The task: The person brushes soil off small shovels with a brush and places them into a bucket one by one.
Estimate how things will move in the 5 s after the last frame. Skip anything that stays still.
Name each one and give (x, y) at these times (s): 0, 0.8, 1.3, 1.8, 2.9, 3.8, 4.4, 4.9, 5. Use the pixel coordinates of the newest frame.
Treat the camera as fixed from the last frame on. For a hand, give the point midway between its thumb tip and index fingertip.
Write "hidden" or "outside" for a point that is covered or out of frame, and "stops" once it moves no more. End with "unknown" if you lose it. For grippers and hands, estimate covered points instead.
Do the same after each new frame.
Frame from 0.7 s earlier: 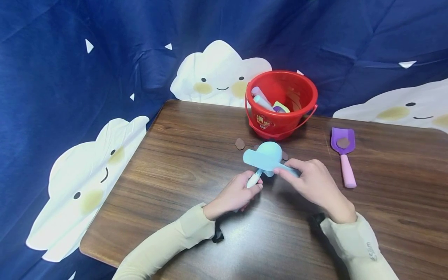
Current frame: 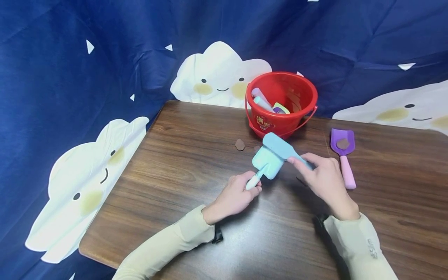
light blue brush: (288, 152) (269, 167) (271, 165) (288, 150) (279, 159) (267, 161) (279, 151) (291, 145) (288, 146)
right hand: (298, 161) (285, 175) (286, 174) (298, 158) (291, 167) (282, 168) (292, 157) (303, 153) (301, 155)

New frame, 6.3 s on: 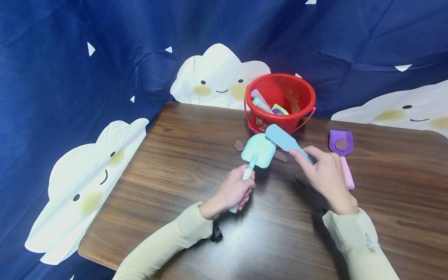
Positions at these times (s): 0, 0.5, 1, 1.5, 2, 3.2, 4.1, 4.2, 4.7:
light blue brush: (290, 144) (267, 155) (261, 160) (268, 155) (286, 143) (284, 157) (299, 151) (299, 152) (301, 156)
light blue toy shovel: (252, 165) (254, 166) (255, 167) (257, 166) (257, 166) (253, 165) (253, 160) (253, 159) (252, 141)
left hand: (259, 182) (260, 182) (261, 182) (261, 182) (261, 184) (261, 184) (257, 179) (256, 177) (260, 157)
right hand: (300, 154) (283, 165) (278, 170) (283, 164) (298, 153) (296, 166) (311, 161) (311, 161) (313, 164)

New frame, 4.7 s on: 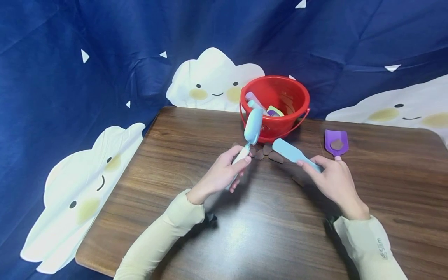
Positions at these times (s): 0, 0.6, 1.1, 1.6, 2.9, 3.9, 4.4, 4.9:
light blue brush: (296, 156) (293, 159) (292, 160) (294, 161) (351, 143) (366, 144) (367, 144) (369, 145)
light blue toy shovel: (248, 143) (249, 116) (260, 108) (270, 105) (262, 110) stops
left hand: (256, 159) (245, 132) (253, 122) (263, 117) (271, 141) (358, 190) (336, 180) unknown
right hand: (308, 164) (305, 167) (304, 169) (306, 170) (364, 156) (378, 157) stops

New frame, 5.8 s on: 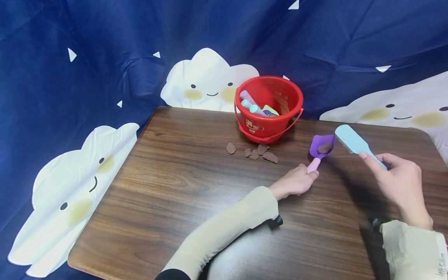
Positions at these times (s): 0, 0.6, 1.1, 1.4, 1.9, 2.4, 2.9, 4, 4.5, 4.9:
light blue brush: (360, 146) (348, 146) (327, 149) (314, 150) (289, 159) (279, 163) (277, 162) (280, 155) (278, 154) (270, 164)
purple shovel with pink handle: (318, 157) (301, 162) (282, 165) (270, 164) (260, 165) (260, 166) (258, 168) (258, 173) (256, 172) (254, 172)
flat brown soil piece: (324, 149) (308, 150) (290, 155) (277, 153) (262, 151) (269, 150) (267, 150) hidden hidden (256, 149)
left hand: (318, 177) (308, 183) (287, 180) (278, 178) (271, 181) (271, 178) (269, 181) (268, 186) stops
right hand: (370, 160) (360, 158) (341, 160) (327, 161) (303, 170) (293, 172) (291, 171) (293, 165) (290, 165) (284, 172)

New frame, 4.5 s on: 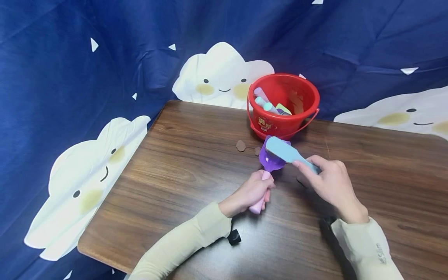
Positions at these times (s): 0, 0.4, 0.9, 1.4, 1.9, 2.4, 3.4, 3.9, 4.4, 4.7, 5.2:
light blue brush: (290, 155) (282, 164) (286, 160) (298, 147) (278, 167) (289, 156) (309, 144) (294, 149) (276, 165) (277, 162) (292, 144)
flat brown soil piece: hidden (270, 148) (261, 155) (252, 163) (243, 171) stops
left hand: (279, 184) (277, 185) (275, 188) (272, 189) (273, 189) (274, 190) (268, 179) (272, 183) (273, 182) (273, 184) (274, 189)
right hand: (303, 166) (297, 173) (299, 167) (309, 157) (292, 174) (301, 163) (320, 155) (305, 161) (290, 173) (291, 169) (304, 153)

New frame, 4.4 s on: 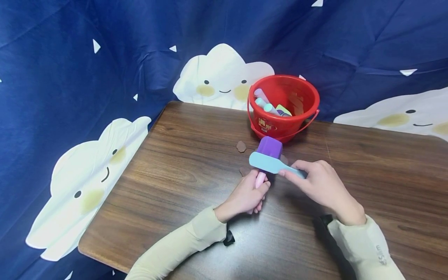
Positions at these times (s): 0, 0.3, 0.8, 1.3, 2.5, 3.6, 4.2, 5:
light blue brush: (276, 166) (277, 162) (292, 145) (280, 159) (276, 164) (279, 158) (301, 144) (292, 161)
left hand: (273, 183) (273, 184) (275, 190) (271, 183) (270, 184) (268, 185) (268, 190) (264, 188)
right hand: (290, 173) (291, 170) (304, 154) (294, 170) (291, 172) (296, 165) (311, 153) (306, 170)

